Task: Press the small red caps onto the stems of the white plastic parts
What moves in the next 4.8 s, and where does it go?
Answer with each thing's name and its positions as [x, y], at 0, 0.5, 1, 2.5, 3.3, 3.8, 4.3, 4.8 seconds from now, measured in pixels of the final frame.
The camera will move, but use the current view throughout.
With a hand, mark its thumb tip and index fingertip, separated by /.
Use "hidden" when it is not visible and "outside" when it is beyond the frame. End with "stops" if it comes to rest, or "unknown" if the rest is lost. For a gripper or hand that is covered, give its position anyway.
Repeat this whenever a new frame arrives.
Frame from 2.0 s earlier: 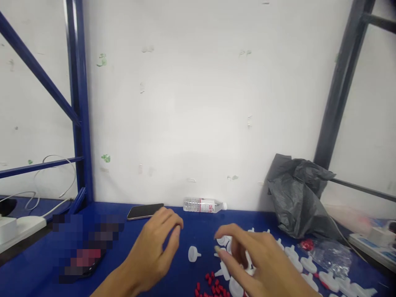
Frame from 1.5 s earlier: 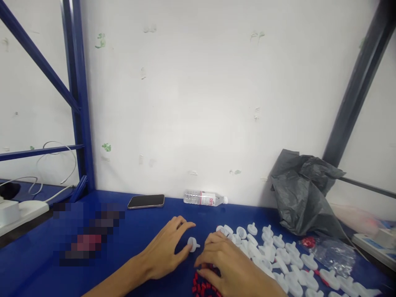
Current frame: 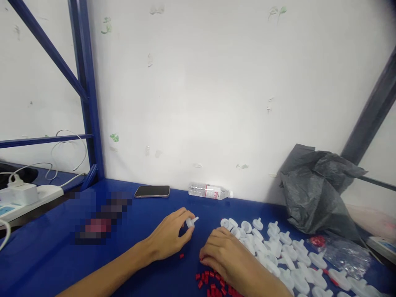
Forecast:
white plastic part with stem: [191, 222] [194, 222] [200, 230] [189, 218] [182, 227] stops
small red cap: hidden [210, 235] [209, 233] [192, 227] [185, 223] [180, 220] stops
white plastic part with stem: hidden hidden hidden hidden [226, 229] [220, 227] [215, 225] [211, 232]
small red cap: [182, 256] [182, 256] [182, 256] [182, 256] [182, 256] [192, 242] [199, 233] [202, 229]
left hand: [192, 227]/[196, 223] [193, 228]/[203, 215] [195, 234]/[210, 220] [192, 229]/[197, 214] [181, 213]/[184, 219] [181, 256]/[183, 252] [193, 234]/[197, 238] [201, 228]/[201, 229]
right hand: [202, 260]/[203, 266] [214, 237]/[211, 232] [211, 235]/[211, 227] [224, 218]/[219, 218] [220, 231]/[219, 229] [217, 225]/[215, 226] [212, 230]/[210, 215] [208, 239]/[205, 226]

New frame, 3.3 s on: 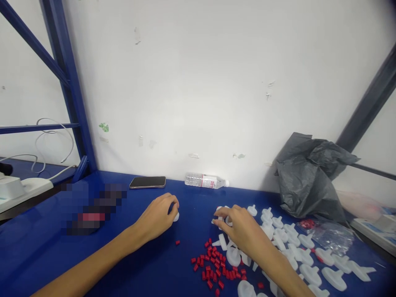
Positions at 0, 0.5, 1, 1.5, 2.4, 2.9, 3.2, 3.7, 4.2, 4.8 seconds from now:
white plastic part with stem: [221, 216] [214, 215] [209, 213] [205, 220] [203, 226] [203, 226] [186, 230] [180, 235] stops
small red cap: [178, 243] [184, 232] [190, 222] [194, 218] hidden hidden hidden [180, 228] stops
black smartphone with light rim: [148, 182] [148, 182] [148, 182] [148, 182] [148, 182] [148, 182] [148, 182] [148, 182] [153, 181] [169, 181]
left hand: [176, 202]/[178, 208] [175, 243]/[178, 239] [188, 222]/[192, 225] [196, 216]/[195, 217] [192, 226]/[188, 241] [194, 225]/[189, 240] [185, 221]/[170, 233] [162, 186]/[162, 191] [159, 193]/[155, 183] [176, 188]/[176, 179]
right hand: [215, 218]/[213, 216] [211, 213]/[209, 214] [207, 217]/[205, 204] [202, 226]/[200, 215] [200, 235]/[195, 219] [199, 237]/[195, 219] [217, 212]/[208, 212] [215, 217]/[207, 217] [211, 218]/[205, 222] [218, 209]/[212, 212]

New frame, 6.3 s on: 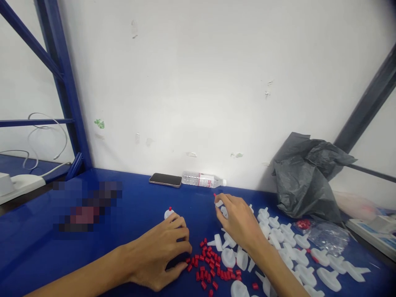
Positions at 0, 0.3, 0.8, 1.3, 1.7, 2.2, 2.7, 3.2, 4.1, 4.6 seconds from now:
white plastic part with stem: [221, 206] [217, 203] [208, 211] [197, 228] [195, 230] [223, 196] [200, 226] [193, 234] stops
small red cap: [215, 196] [209, 197] [199, 211] [187, 227] hidden hidden hidden hidden hidden hidden
small red cap: [188, 261] [190, 251] [181, 217] hidden hidden hidden hidden hidden hidden [188, 218]
white plastic part with stem: hidden hidden hidden hidden hidden hidden hidden [224, 211] [221, 211] [202, 216]
left hand: [185, 265]/[189, 261] [187, 252]/[191, 255] [178, 219]/[184, 221] [182, 227]/[194, 227] [187, 227]/[189, 233] [186, 222]/[183, 233] [184, 240]/[191, 238] [187, 239]/[188, 237] [184, 220]/[190, 223] [187, 222]/[190, 221]
right hand: [221, 206]/[216, 204] [218, 206]/[212, 200] [210, 216]/[203, 207] [200, 233]/[192, 227] [197, 237]/[189, 226] [225, 205]/[216, 197] [201, 234]/[194, 222] [224, 212]/[225, 214] [220, 209]/[224, 213] [200, 223]/[198, 207]

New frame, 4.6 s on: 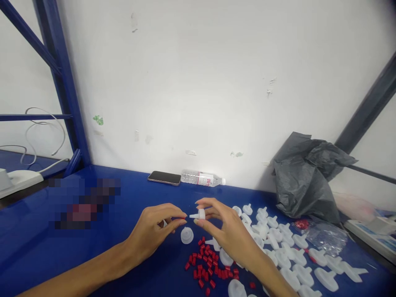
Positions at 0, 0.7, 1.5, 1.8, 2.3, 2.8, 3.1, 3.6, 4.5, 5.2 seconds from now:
white plastic part with stem: [187, 235] [187, 235] [187, 235] [185, 236] [191, 235] [197, 239] [197, 233] [196, 231] [196, 232] [197, 228]
small red cap: hidden hidden [165, 234] [165, 234] hidden hidden hidden hidden hidden [185, 223]
small red cap: [186, 216] [183, 223] [166, 187] [166, 191] [166, 198] stops
white plastic part with stem: [200, 214] [195, 224] [171, 187] [163, 202] stops
left hand: [185, 220]/[187, 220] [184, 223]/[179, 235] [167, 188]/[168, 188] [164, 198]/[168, 200] [169, 227]/[168, 232] [166, 236]/[169, 237] [168, 233]/[166, 239] [168, 246]/[170, 246] [181, 229]/[174, 232] [185, 222]/[188, 222]
right hand: [198, 221]/[197, 205] [190, 234]/[184, 214] [196, 231]/[190, 228] [190, 242]/[180, 242] [191, 237]/[182, 229] [190, 248]/[188, 239] [194, 241]/[189, 232] [194, 241]/[190, 232] [196, 240]/[190, 235] [195, 237]/[191, 225]

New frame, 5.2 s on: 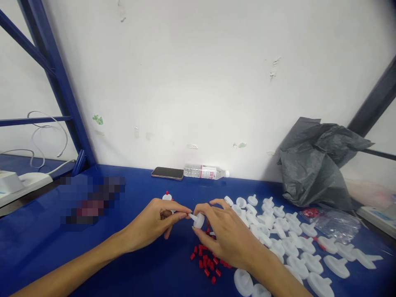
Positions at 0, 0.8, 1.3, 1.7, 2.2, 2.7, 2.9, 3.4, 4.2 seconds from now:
white plastic part with stem: [198, 220] [198, 221] [195, 227] [194, 233] [188, 203] [167, 203] [161, 202] [158, 202] [158, 202]
small red cap: [187, 216] [188, 220] [187, 229] [187, 233] hidden hidden hidden [158, 196] [158, 196]
white plastic part with stem: hidden hidden hidden hidden hidden hidden [226, 201] [227, 202] [214, 199]
left hand: [187, 215]/[192, 215] [190, 221]/[194, 216] [189, 232]/[197, 198] [189, 237]/[202, 208] [183, 207]/[189, 194] [163, 190]/[162, 196] [161, 192]/[161, 200] [192, 243]/[195, 241] [188, 241]/[194, 245]
right hand: [198, 229]/[194, 218] [199, 229]/[191, 218] [200, 230]/[183, 217] [202, 231]/[181, 222] [202, 216]/[193, 199] [225, 193]/[218, 189] [229, 194]/[223, 189] [228, 199]/[222, 196] [216, 195]/[212, 195]

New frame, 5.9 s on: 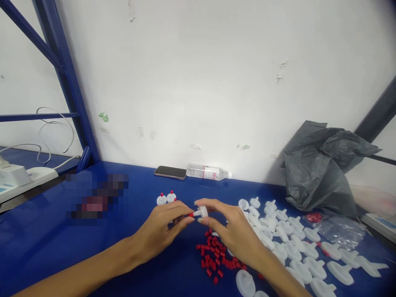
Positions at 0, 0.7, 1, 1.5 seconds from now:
white plastic part with stem: [202, 212] [201, 221] [199, 212] [162, 192]
left hand: [192, 220]/[195, 219] [189, 221]/[188, 234] [189, 210]/[196, 211] [165, 192]/[159, 199]
right hand: [201, 219]/[194, 205] [198, 230]/[195, 212] [201, 219]/[196, 204] [211, 210]/[201, 208]

